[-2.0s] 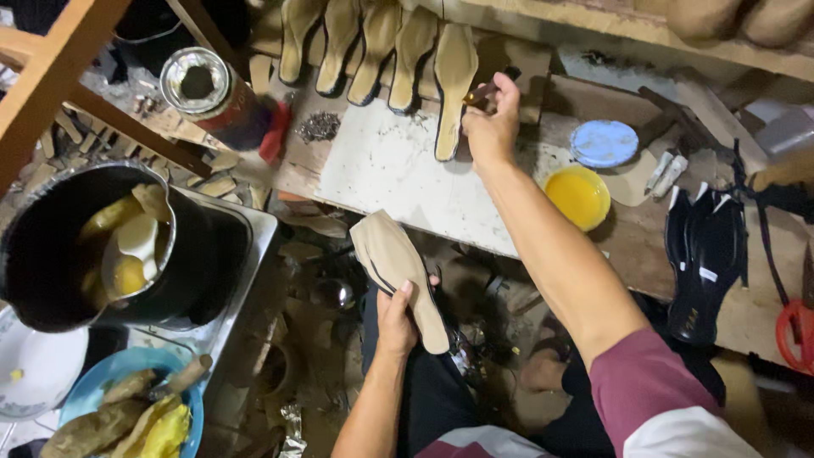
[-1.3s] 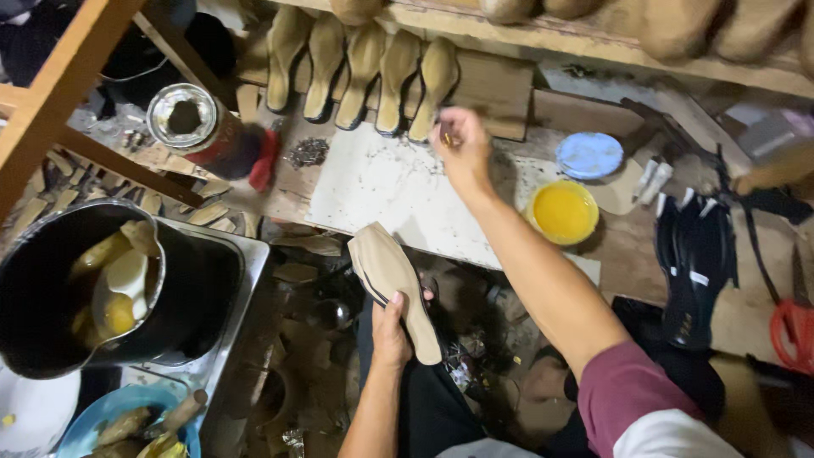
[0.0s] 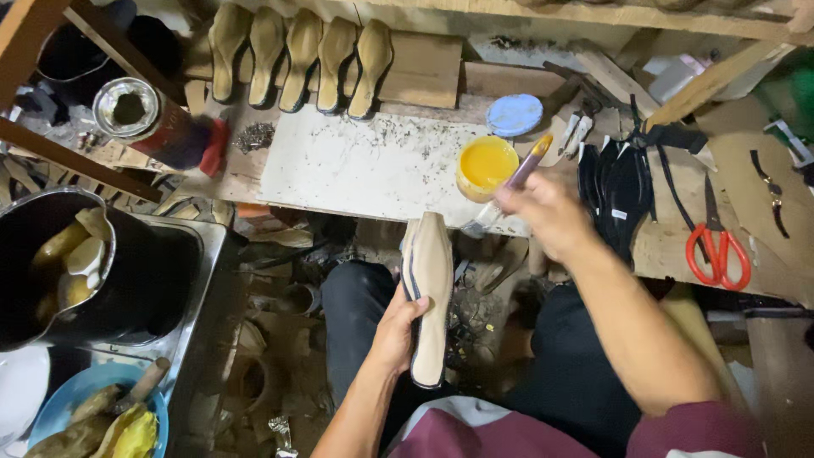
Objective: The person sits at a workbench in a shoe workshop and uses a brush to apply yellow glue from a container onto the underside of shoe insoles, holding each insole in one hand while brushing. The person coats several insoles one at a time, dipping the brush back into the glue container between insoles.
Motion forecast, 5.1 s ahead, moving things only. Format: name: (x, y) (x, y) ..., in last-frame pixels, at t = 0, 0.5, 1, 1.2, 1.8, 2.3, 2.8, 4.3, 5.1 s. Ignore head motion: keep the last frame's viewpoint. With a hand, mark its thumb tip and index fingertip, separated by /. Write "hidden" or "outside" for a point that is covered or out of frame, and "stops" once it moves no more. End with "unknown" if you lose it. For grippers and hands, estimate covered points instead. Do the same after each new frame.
glue brush with purple and yellow handle: (511, 186) (491, 224) (463, 292) (458, 322) (526, 155) (526, 170) (512, 211) (477, 340) (546, 219)
tan insole with black edge: (432, 295) (451, 292) (433, 266) (422, 260) (415, 271) (420, 281) (443, 280) (428, 257) (466, 302)
tan insole with black edge: (412, 271) (430, 266) (409, 245) (397, 240) (390, 246) (399, 256) (422, 255) (400, 233) (439, 278)
left hand: (424, 303)/(424, 264) (445, 300)/(445, 259) (424, 270)/(429, 242) (415, 263)/(415, 233) (404, 271)/(405, 241) (406, 284)/(415, 253) (426, 284)/(439, 250) (414, 258)/(418, 228) (437, 319)/(459, 273)
right hand: (499, 195)/(494, 188) (474, 238)/(476, 228) (454, 308)/(455, 295) (451, 335)/(453, 320) (510, 162)/(516, 159) (514, 179)/(522, 180) (495, 220)/(492, 216) (462, 355)/(460, 335) (530, 222)/(534, 212)

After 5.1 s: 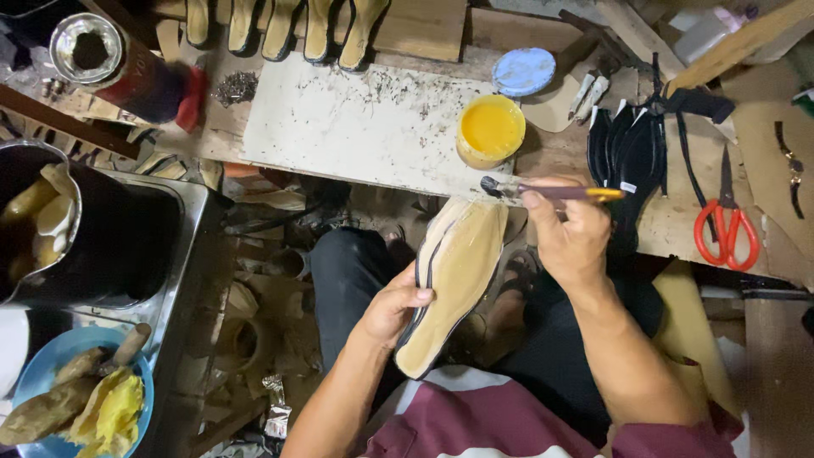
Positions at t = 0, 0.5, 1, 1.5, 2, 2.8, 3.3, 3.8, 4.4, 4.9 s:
glue brush with purple and yellow handle: (552, 192) (451, 260) (428, 231) (405, 57) (407, 16) (524, 105) (530, 127) (500, 197) (483, 228) (469, 263)
tan insole with black edge: (458, 280) (379, 220) (333, 207) (355, 25) outside (400, 19) stops
tan insole with black edge: (431, 252) (349, 216) (315, 219) (316, 230) (314, 225) (372, 278) (399, 292) (435, 284) (440, 280) (430, 253)
left hand: (427, 296)/(452, 247) (389, 231)/(360, 204) (327, 224)/(319, 199) (310, 231)/(315, 210) (302, 223)/(314, 201) (364, 272)/(370, 225) (398, 284)/(402, 240) (434, 283)/(426, 218) (414, 244)/(446, 213) (410, 235)/(419, 205)
right hand: (533, 195)/(539, 184) (441, 287)/(449, 245) (422, 268)/(424, 215) (392, 89)/(412, 28) (383, 33)/outside (510, 115)/(516, 110) (516, 136)/(526, 134) (479, 216)/(481, 203) (469, 244)/(468, 235) (453, 281)/(454, 270)

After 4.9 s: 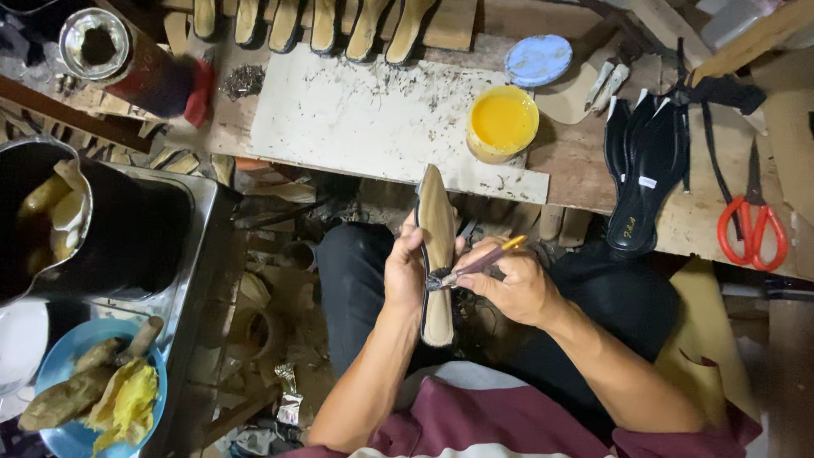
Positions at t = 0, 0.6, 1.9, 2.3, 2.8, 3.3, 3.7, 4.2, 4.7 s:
glue brush with purple and yellow handle: (477, 263) (466, 338) (531, 163) (493, 224) (486, 219) (496, 235) (492, 250) (473, 305) (502, 259)
tan insole with black edge: (438, 252) (419, 248) (427, 270) (427, 269) (436, 263) (431, 235) (419, 224) (410, 215) (440, 242)
left hand: (417, 233)/(427, 202) (397, 222)/(402, 193) (404, 258)/(428, 220) (407, 260)/(428, 217) (419, 253)/(439, 210) (414, 244)/(426, 204) (400, 232)/(407, 193) (399, 218)/(401, 182) (421, 250)/(436, 212)
right hand: (460, 281)/(462, 270) (454, 341)/(454, 330) (502, 184)/(502, 173) (479, 238)/(478, 231) (471, 238)/(468, 231) (473, 245)/(472, 234) (465, 269)/(469, 257) (452, 309)/(459, 295) (473, 253)/(484, 240)

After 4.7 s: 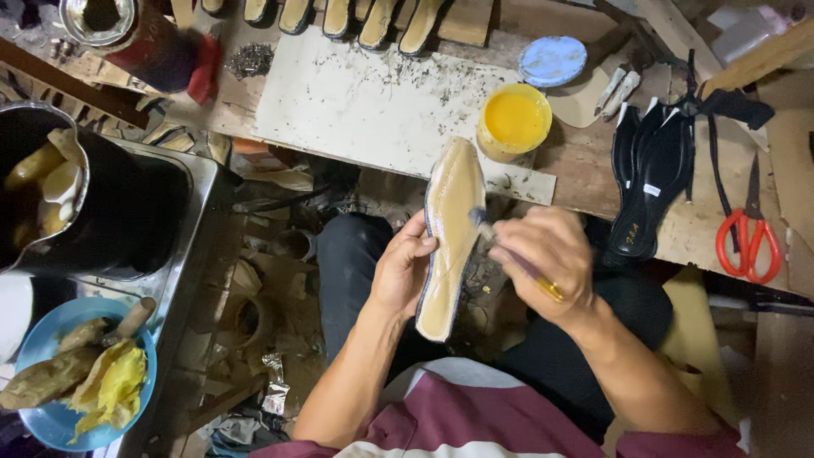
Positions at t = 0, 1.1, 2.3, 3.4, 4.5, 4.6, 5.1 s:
glue brush with purple and yellow handle: (516, 256) (496, 311) (611, 226) (620, 179) (617, 290) (621, 283) (661, 193)
tan insole with black edge: (450, 237) (437, 215) (466, 253) (503, 254) outside stops
stack of black and tan insoles: (650, 177) (650, 177) (650, 177) (650, 177) (650, 177) (650, 177) (655, 159)
left hand: (431, 243)/(447, 206) (423, 223)/(430, 184) (451, 266)/(467, 225) (441, 310)/(456, 288) (471, 10)/(480, 21) (455, 15)/(468, 23) (457, 190)/(464, 172)
right hand: (486, 249)/(500, 235) (473, 316)/(474, 296) (570, 225)/(575, 212) (588, 208)/(619, 153) (591, 300)/(622, 268) (598, 291)/(627, 261) (615, 224)/(668, 180)

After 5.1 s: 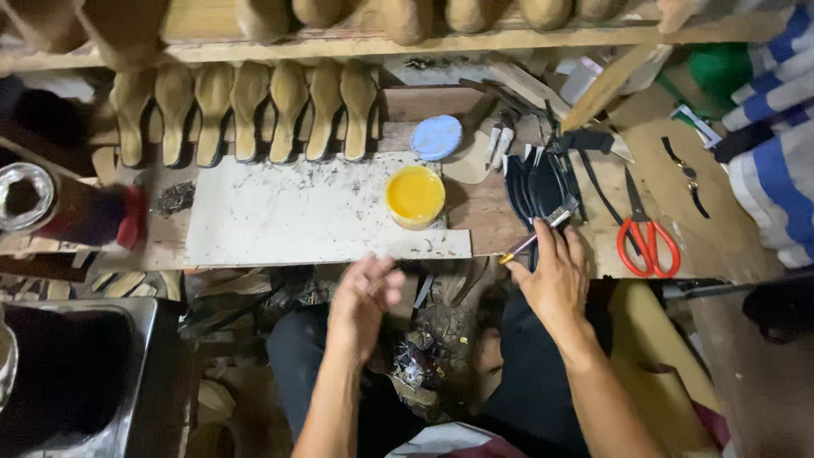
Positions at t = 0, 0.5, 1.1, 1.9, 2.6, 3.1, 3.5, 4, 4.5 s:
glue brush with purple and yellow handle: (539, 232) (580, 240) (489, 292) (463, 96) (555, 210) (582, 222) (460, 282) (480, 293) (445, 346)
stack of black and tan insoles: (539, 197) (562, 203) (370, 292) (277, 338) (299, 333) (371, 316) (444, 363) (395, 366) (344, 356)
round blue lid: (436, 137) (436, 137) (436, 137) (449, 137) (575, 249) (625, 236) (615, 238) stops
dark metal pincers: (500, 98) (500, 98) (500, 98) (496, 88) (530, 180) (544, 182) stops
wooden-handled hammer: (477, 113) (477, 113) (477, 113) (510, 152) (544, 193) (565, 204) stops
left hand: (362, 278)/(375, 255) (416, 325)/(429, 305) (392, 330)/(403, 300) (296, 357)/(303, 331) (321, 350)/(326, 327) (382, 347)/(384, 317) (458, 398)/(464, 371) (401, 395)/(396, 353) (346, 371)/(351, 356)
right hand: (516, 266)/(539, 220) (569, 259)/(584, 224) (472, 314)/(479, 267) (451, 110)/(482, 59) (569, 234)/(550, 196) (582, 242)/(574, 213) (438, 319)/(454, 264) (468, 299)/(469, 282) (435, 350)/(433, 334)

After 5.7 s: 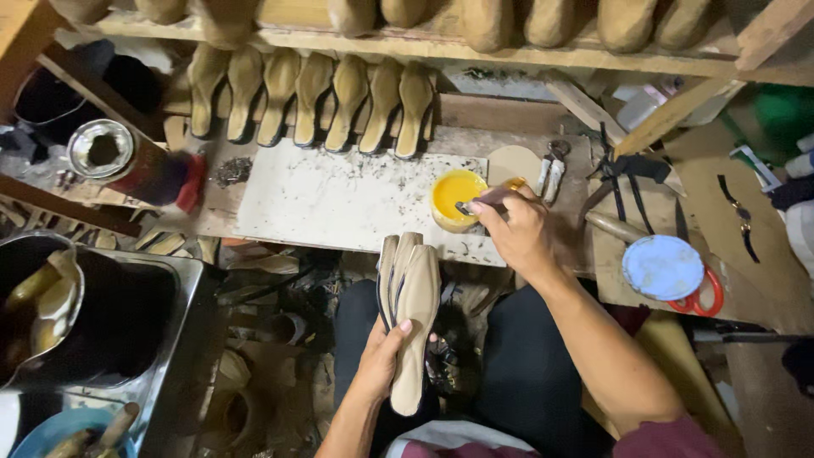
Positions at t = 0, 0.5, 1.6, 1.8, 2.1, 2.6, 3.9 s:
glue brush with purple and yellow handle: (490, 197) (472, 190) (472, 259) (454, 291) (435, 337) (497, 271) (492, 246)
stack of black and tan insoles: (411, 316) (406, 318) (428, 305) (425, 292) (408, 272) (364, 266) (416, 303)
left hand: (408, 323)/(413, 300) (404, 321)/(410, 302) (416, 313)/(442, 291) (401, 294)/(434, 285) (401, 286)/(415, 259) (361, 283)/(368, 259) (402, 323)/(422, 297)
right hand: (479, 207)/(487, 199) (461, 202)/(471, 194) (456, 278)/(456, 268) (443, 309)/(445, 298) (427, 353)/(429, 338) (477, 283)/(479, 273) (474, 258)/(472, 251)

